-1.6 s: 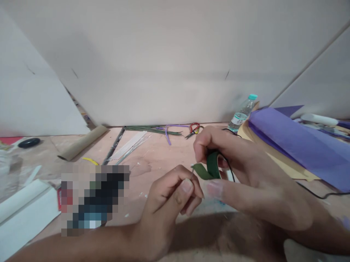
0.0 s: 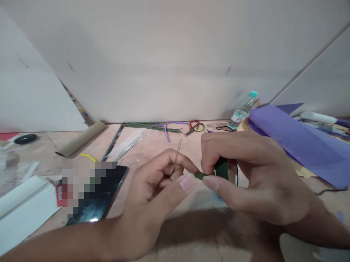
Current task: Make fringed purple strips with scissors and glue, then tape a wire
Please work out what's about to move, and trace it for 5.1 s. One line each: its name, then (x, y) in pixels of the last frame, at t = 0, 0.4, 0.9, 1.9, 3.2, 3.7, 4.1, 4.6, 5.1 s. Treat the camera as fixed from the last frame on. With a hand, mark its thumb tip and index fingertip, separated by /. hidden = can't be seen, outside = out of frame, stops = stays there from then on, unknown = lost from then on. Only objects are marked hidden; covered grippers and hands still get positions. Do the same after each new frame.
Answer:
green floral tape roll: (223, 169) (222, 172) (234, 170) (193, 145) (174, 132) (180, 138) (185, 143) stops
thin silver wires: (174, 165) (171, 165) (163, 182) (168, 145) (158, 130) hidden hidden hidden hidden
scissors with yellow and red handles: (194, 128) (194, 128) (194, 128) (194, 128) (211, 112) (215, 121) (220, 131) (229, 149) (230, 146)
left hand: (193, 171)/(193, 179) (194, 169)/(187, 185) (178, 152)/(174, 169) (194, 153)/(181, 164) (171, 142)/(171, 151) (183, 146)/(175, 152) (186, 148)/(177, 157) (183, 149)/(176, 160) (179, 147)/(175, 158)
right hand: (207, 175)/(218, 183) (210, 179)/(222, 185) (217, 181)/(240, 187) (229, 121)/(231, 123) (200, 126)/(206, 126) unknown

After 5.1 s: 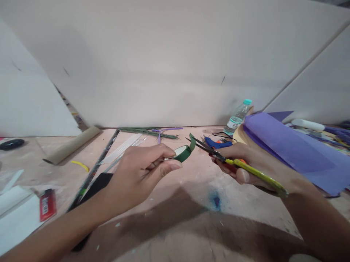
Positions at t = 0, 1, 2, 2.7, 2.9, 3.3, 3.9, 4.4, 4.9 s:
scissors with yellow and red handles: (227, 161) (208, 164) (209, 162) (210, 162) (210, 163) (211, 162) (213, 164) (211, 164) (215, 166)
left hand: (175, 157)/(171, 168) (174, 157)/(170, 169) (174, 154)/(169, 165) (179, 155)/(171, 167) (179, 154)/(170, 166) (178, 154)/(170, 166) (179, 155)/(170, 166) (189, 162)/(175, 168) (186, 157)/(173, 166)
right hand: (227, 176)/(234, 175) (201, 172)/(227, 175) (201, 166)/(226, 174) (201, 166)/(225, 170) (201, 166)/(227, 173) (201, 170)/(228, 171) (200, 172)/(230, 174) (198, 174)/(225, 172) (201, 174)/(233, 176)

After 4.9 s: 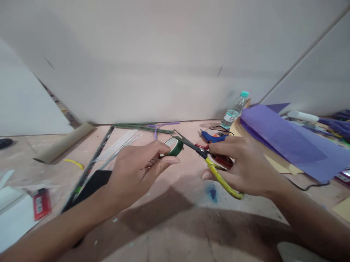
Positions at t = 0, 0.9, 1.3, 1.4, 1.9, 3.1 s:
green floral tape roll: (174, 146) (178, 144) (194, 140) (200, 136) (199, 137) (191, 157)
thin silver wires: (148, 167) (154, 149) (155, 162) (154, 169) (159, 153) (165, 182)
scissors with yellow and red handles: (209, 159) (195, 128) (194, 127) (194, 127) (189, 121) (189, 121)
left hand: (179, 152)/(167, 161) (173, 150)/(172, 159) (158, 140)/(169, 145) (157, 140)/(165, 151) (165, 158)/(168, 181) (170, 172)/(171, 198)
right hand: (195, 168)/(228, 169) (187, 120)/(184, 119) (189, 136)/(190, 137) (197, 130)/(191, 129) (192, 142)/(184, 140) (183, 174)/(186, 183)

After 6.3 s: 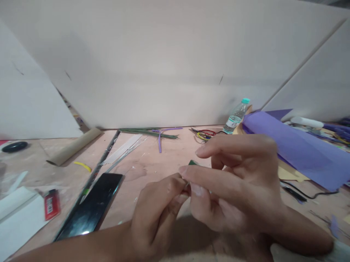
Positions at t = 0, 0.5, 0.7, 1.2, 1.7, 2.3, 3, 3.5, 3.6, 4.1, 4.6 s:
green floral tape roll: hidden (212, 182) (211, 182) (209, 181) (201, 159) (194, 168) (180, 173) (181, 178) (181, 176) (181, 175) (181, 178)
thin silver wires: (185, 186) (187, 188) (185, 189) (182, 177) (178, 171) (150, 182) (141, 176) (147, 174) (147, 174) (148, 176) (150, 173)
left hand: (184, 193)/(198, 209) (184, 196)/(196, 209) (184, 198)/(195, 209) (181, 194)/(192, 204) (180, 172)/(184, 173) (175, 163)/(176, 171) (167, 160)/(170, 170) (172, 162)/(172, 175) (171, 164)/(172, 176) (171, 167)/(171, 179) (168, 167)/(176, 174)

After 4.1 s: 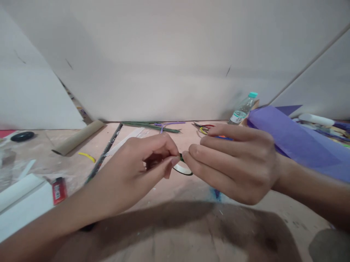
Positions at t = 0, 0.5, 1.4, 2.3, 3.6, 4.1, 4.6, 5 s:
green floral tape roll: (184, 166) (183, 169) (184, 171) (185, 178) (185, 179) (191, 183) (192, 149) (177, 148)
thin silver wires: (150, 166) (152, 163) (177, 152) (179, 156) (117, 156) (131, 166) (152, 126) (128, 120)
left hand: (173, 158)/(173, 170) (170, 158)/(178, 165) (167, 149)/(175, 154) (171, 155)/(177, 163) (177, 161)/(183, 160) (183, 160)/(184, 168) (194, 156)/(187, 159) (195, 151)/(177, 144)
right hand: (191, 165)/(194, 166) (193, 152)/(191, 160) (186, 153)/(194, 163) (192, 154)/(192, 156) (191, 153)/(197, 164) (195, 165)/(200, 169) (199, 138)/(200, 147) (192, 141)/(191, 151)

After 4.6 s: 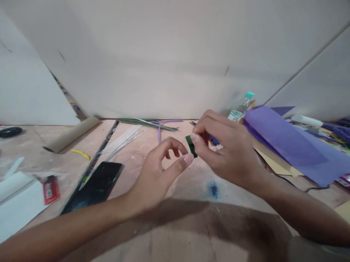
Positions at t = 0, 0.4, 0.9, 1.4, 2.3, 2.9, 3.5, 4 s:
green floral tape roll: (191, 147) (175, 146) (171, 142) (161, 141) (174, 174) (179, 179) (188, 176) (183, 180)
thin silver wires: (150, 123) (126, 116) (125, 91) (121, 93) (137, 163) (172, 170) (128, 162) (128, 165)
left hand: (193, 153)/(186, 157) (195, 148)/(176, 142) (179, 139)/(176, 139) (176, 134)/(175, 138) (172, 187)/(174, 177) (173, 169)/(173, 166) (181, 169)/(185, 171) (181, 164)/(187, 175)
right hand: (199, 136)/(199, 145) (192, 139)/(191, 148) (188, 129)/(191, 140) (184, 130)/(184, 138) (187, 165)/(190, 171) (188, 167)/(191, 176) (193, 164)/(198, 172) (198, 167)/(196, 173)

